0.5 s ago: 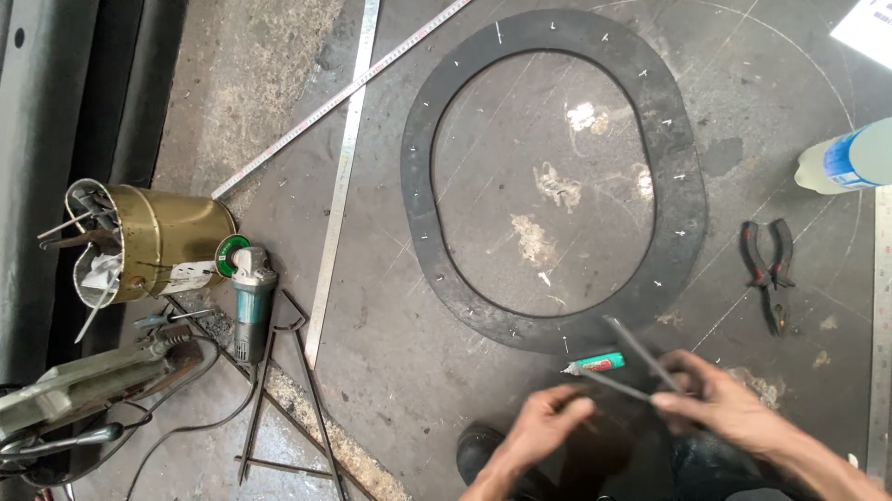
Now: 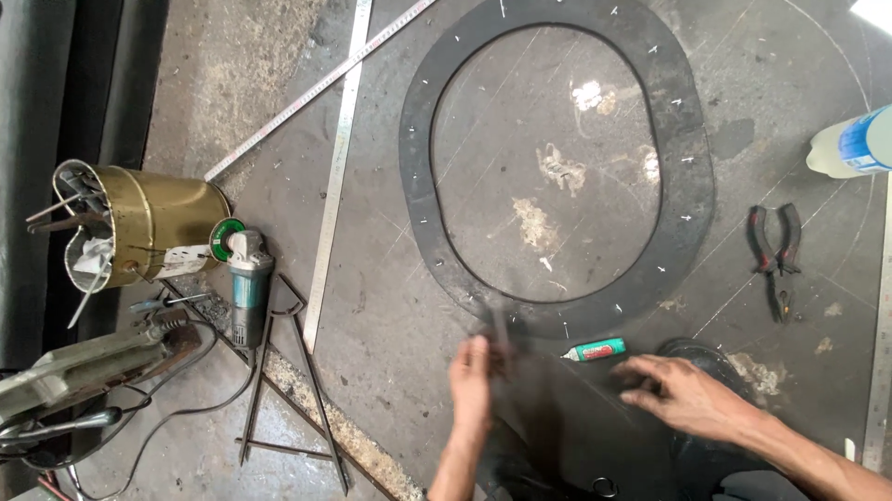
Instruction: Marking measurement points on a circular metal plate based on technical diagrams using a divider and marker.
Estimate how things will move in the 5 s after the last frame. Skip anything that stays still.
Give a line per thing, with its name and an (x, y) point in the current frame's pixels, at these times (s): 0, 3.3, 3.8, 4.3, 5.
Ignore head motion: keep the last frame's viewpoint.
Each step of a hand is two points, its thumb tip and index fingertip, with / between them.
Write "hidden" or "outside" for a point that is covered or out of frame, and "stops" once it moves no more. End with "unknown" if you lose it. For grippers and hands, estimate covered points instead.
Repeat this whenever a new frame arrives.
small metal divider: (498, 331) (418, 350) (418, 350) (418, 350) hidden
white measuring tape strip: (321, 88) (321, 88) (321, 88) (321, 88) (457, 218)
black ring gasket with white marks: (553, 164) (523, 162) (511, 184) (504, 186) (536, 178)
left hand: (482, 338)/(494, 337) (516, 336)/(507, 290) (465, 304)/(421, 260) (464, 301)/(423, 256) (459, 290)/(423, 253)

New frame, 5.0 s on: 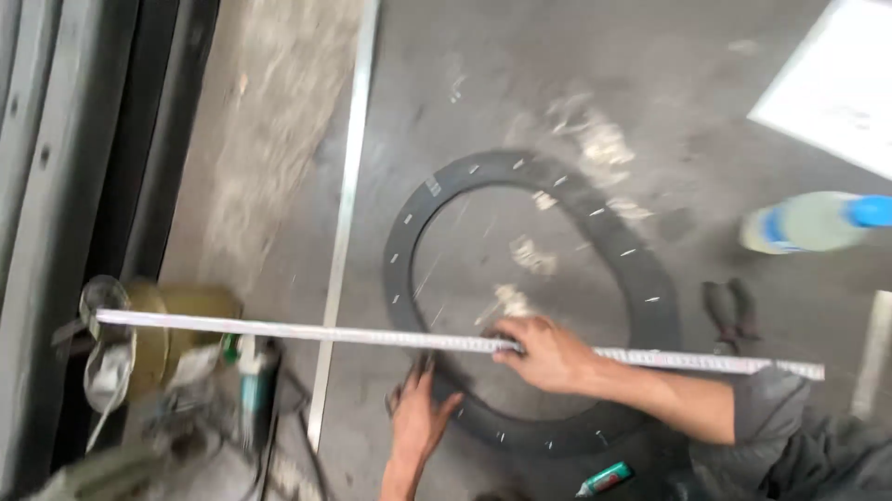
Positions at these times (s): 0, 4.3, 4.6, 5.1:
white measuring tape strip: (460, 344) hidden (489, 293) (423, 259)
black ring gasket with white marks: (530, 303) (568, 323) stops
left hand: (457, 399)/(427, 360) (483, 327)/(473, 327) (448, 367)/(433, 352) (468, 344)/(457, 324)

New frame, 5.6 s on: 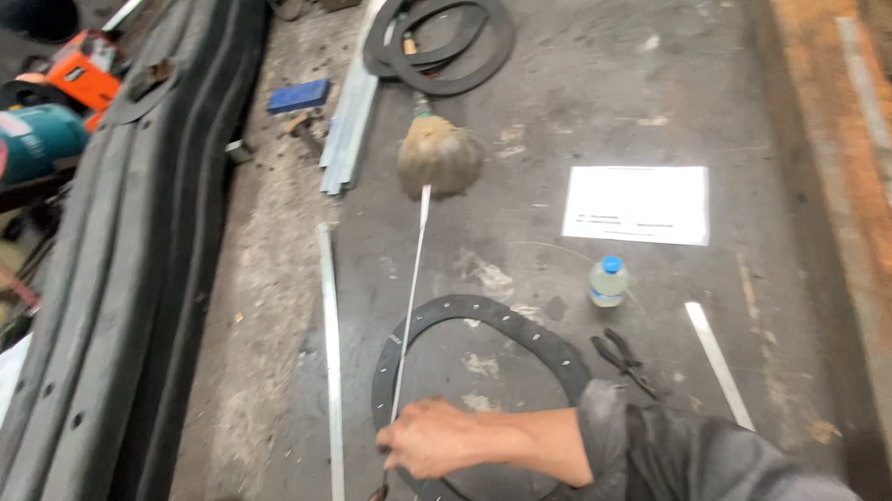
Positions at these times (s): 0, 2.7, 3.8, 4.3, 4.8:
white measuring tape strip: (408, 327) hidden (465, 238) (497, 205) (538, 208)
left hand: (434, 431)/(428, 421) (407, 410)/(414, 418) unknown

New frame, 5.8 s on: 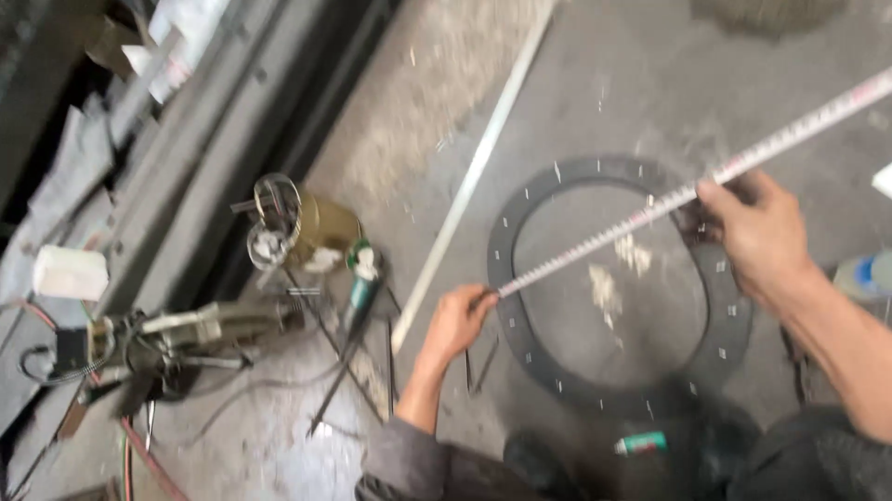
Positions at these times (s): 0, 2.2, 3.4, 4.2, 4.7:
white measuring tape strip: (690, 195) hidden (566, 252) (564, 256) (563, 259)
paper sheet with technical diagrams: (884, 181) outside (597, 288) stops
right hand: (705, 185)/(702, 183) outside (623, 373)/(617, 347) stops

